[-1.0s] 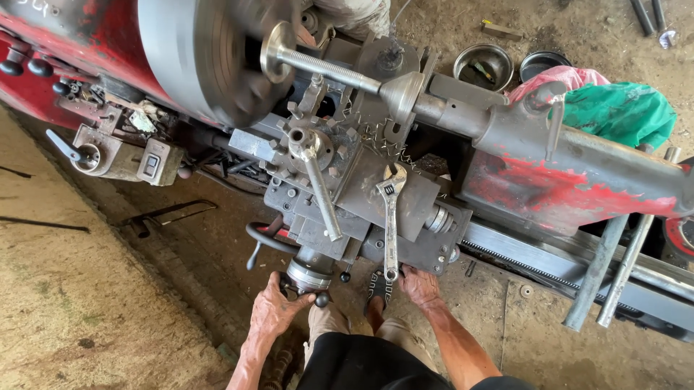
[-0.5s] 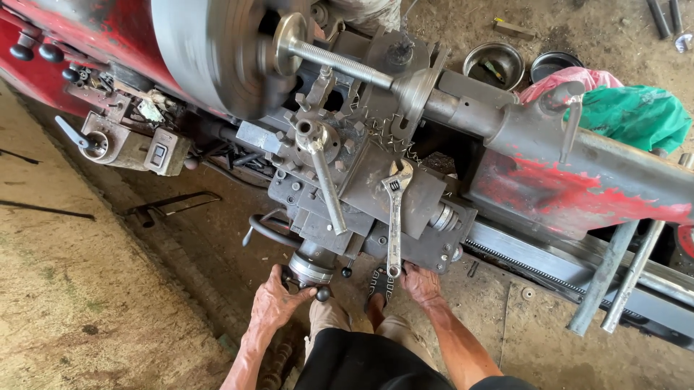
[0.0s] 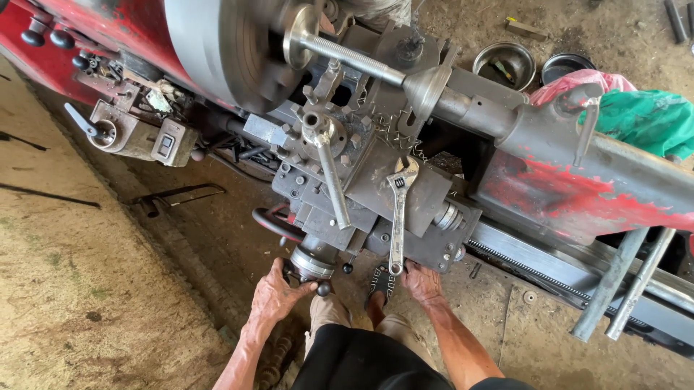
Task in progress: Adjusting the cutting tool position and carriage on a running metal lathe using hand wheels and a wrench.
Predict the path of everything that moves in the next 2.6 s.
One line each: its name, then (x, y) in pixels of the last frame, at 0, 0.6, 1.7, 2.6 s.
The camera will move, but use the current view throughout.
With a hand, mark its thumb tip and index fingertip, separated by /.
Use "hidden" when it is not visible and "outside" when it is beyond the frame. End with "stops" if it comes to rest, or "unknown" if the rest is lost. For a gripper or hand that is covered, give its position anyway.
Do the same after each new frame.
left hand: (316, 285)/(288, 269) (313, 283)/(284, 270) (296, 280)/(292, 262) (281, 240)/(285, 234)
right hand: (403, 269)/(405, 268) (395, 267)/(404, 267) (392, 265)/(400, 266) (394, 287)/(388, 271)

